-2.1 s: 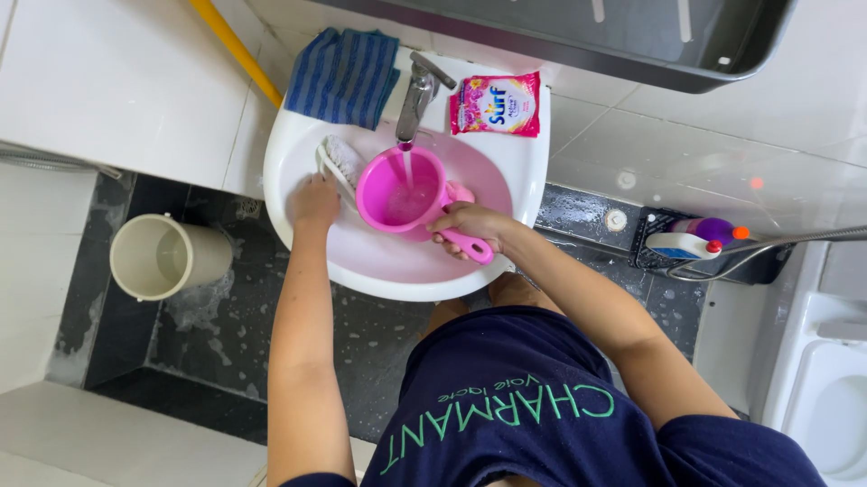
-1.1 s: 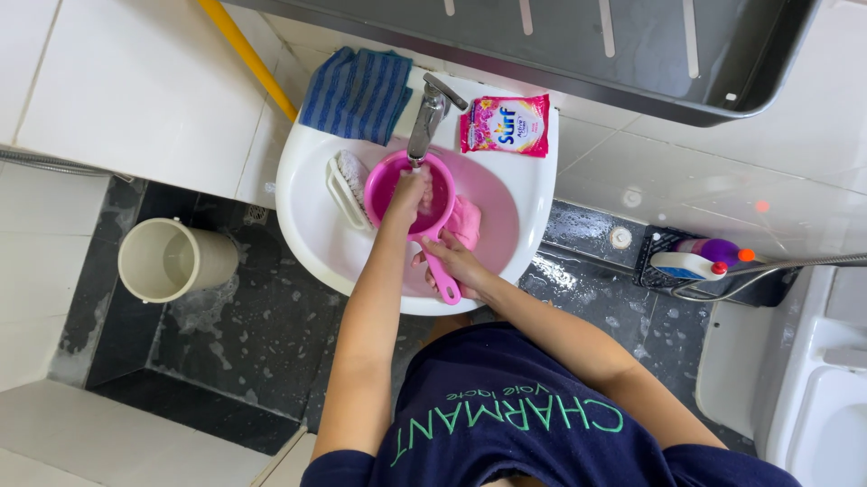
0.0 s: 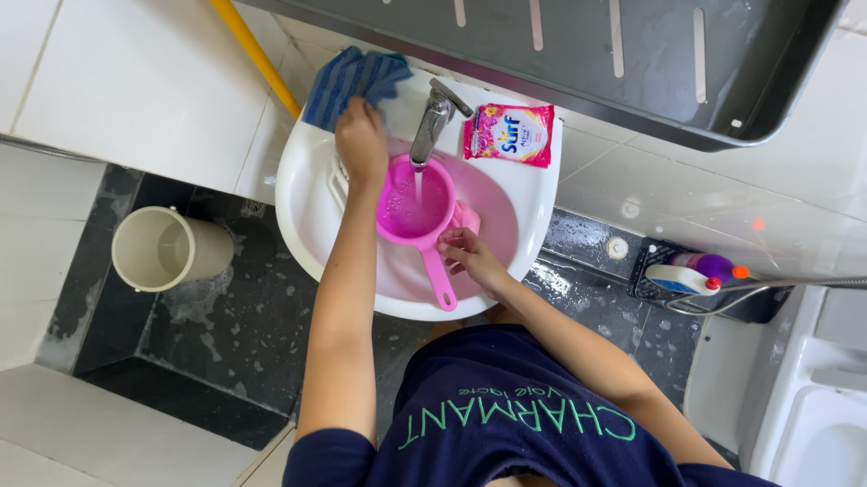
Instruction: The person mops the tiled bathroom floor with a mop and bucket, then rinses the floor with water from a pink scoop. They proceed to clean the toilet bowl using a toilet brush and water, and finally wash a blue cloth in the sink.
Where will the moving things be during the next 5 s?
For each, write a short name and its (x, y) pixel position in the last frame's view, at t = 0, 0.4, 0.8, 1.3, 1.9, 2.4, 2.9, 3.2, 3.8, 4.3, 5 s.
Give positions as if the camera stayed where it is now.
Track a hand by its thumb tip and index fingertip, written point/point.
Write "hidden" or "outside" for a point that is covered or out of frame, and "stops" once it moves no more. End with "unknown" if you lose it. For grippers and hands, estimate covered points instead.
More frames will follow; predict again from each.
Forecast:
pink plastic water scoop: (415, 203) (401, 214) (404, 244) (481, 251) (536, 233) (471, 205) (437, 198) (427, 196) (419, 195) (411, 196) (401, 200)
blue striped cloth: (352, 84) (346, 153) (344, 213) (372, 236) (368, 249) (439, 245) (427, 247) (419, 242) (418, 237) (429, 223) (425, 221)
left hand: (367, 108)/(363, 105) (282, 142)/(292, 137) (266, 197)/(283, 191) (265, 246)/(280, 229) (344, 242)/(365, 225) (441, 213)/(433, 215) (429, 191)/(428, 187) (436, 191)/(433, 180) (424, 193)/(427, 186) (436, 205)/(442, 195) (437, 203)/(428, 191)
right hand: (444, 247)/(442, 241) (423, 251)/(421, 253) (449, 265)/(446, 271) (540, 308)/(535, 280) (577, 298)/(579, 277) (520, 261)/(541, 223) (494, 248)/(513, 214) (491, 246)/(513, 216) (490, 245)/(513, 211) (489, 244)/(510, 213) (481, 245)/(496, 216)

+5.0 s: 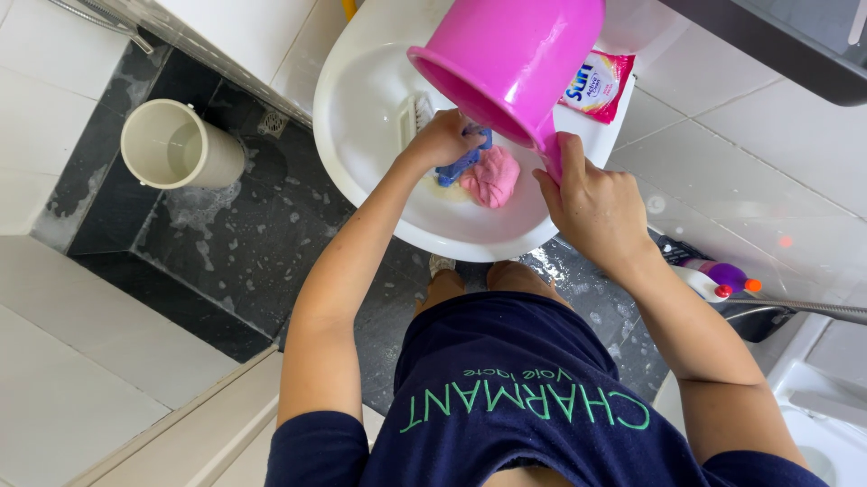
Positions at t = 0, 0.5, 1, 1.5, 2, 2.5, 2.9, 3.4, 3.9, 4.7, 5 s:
pink plastic water scoop: (511, 62) (469, 154) (376, 95) stops
blue striped cloth: (463, 156) (433, 55) (450, 57) (465, 148) (471, 144) (476, 130) (484, 128) (480, 143) (477, 117) (441, 128) (465, 124)
left hand: (483, 138)/(475, 125) (439, 34)/(424, 43) (449, 29)/(438, 29) (452, 126)/(451, 124) (445, 135)/(460, 148) (489, 126)/(469, 106) (474, 111)/(485, 113) (453, 113)/(451, 118) (453, 131)/(457, 133) (433, 90)/(436, 88) (409, 112)/(416, 111)
right hand: (538, 174)/(564, 145) (496, 227)/(506, 203) (385, 172)/(385, 164) (487, 147)/(488, 128) (460, 118)/(462, 135) (491, 119)/(471, 116) (498, 119)/(476, 119) (480, 127)/(476, 123) (472, 106)/(472, 110) (461, 164)/(458, 147) (494, 131)/(494, 120)

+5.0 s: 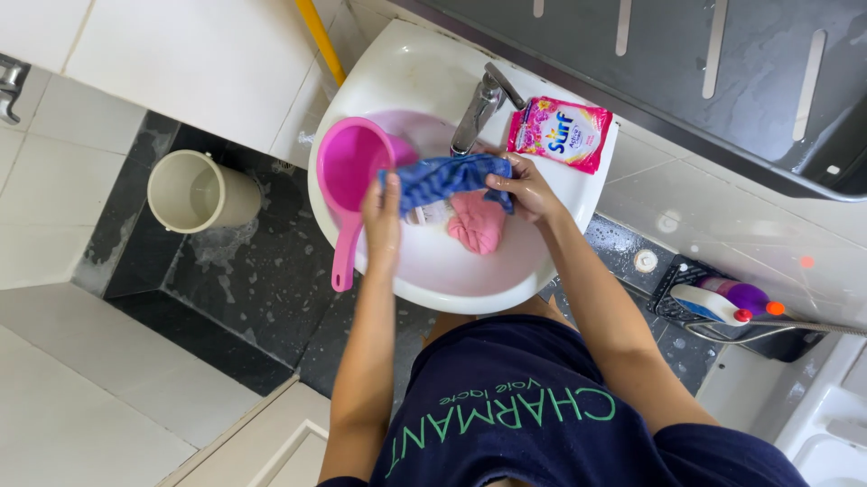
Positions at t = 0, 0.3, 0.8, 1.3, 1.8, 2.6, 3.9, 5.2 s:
blue striped cloth: (447, 180) (472, 174) (476, 182) (481, 171) (456, 167) (490, 180) (467, 202) (442, 203)
left hand: (391, 174)/(401, 169) (455, 169)/(467, 180) (480, 172)/(457, 155) (456, 149)/(446, 149) (462, 168)/(440, 155) (467, 153)/(461, 152) (445, 234)/(451, 205) (426, 191)/(426, 181)
right hand: (476, 185)/(476, 174) (455, 162)/(457, 176) (477, 173)/(472, 159) (473, 196)/(499, 169) (458, 190)/(459, 166) (503, 189)/(497, 168) (478, 162)/(469, 170) (454, 164)/(445, 173)

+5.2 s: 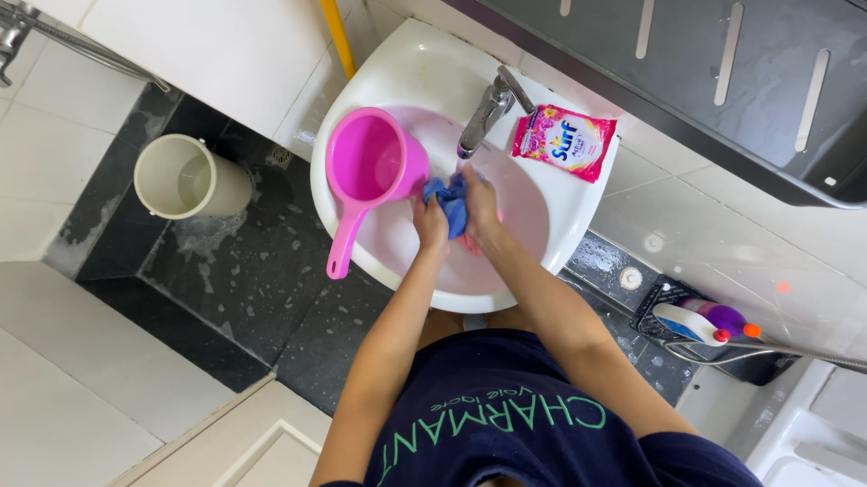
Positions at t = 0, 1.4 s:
blue striped cloth: (447, 203) (473, 185)
left hand: (432, 190)/(433, 181) (467, 166)/(460, 163)
right hand: (463, 166)/(453, 174) (499, 192)/(490, 198)

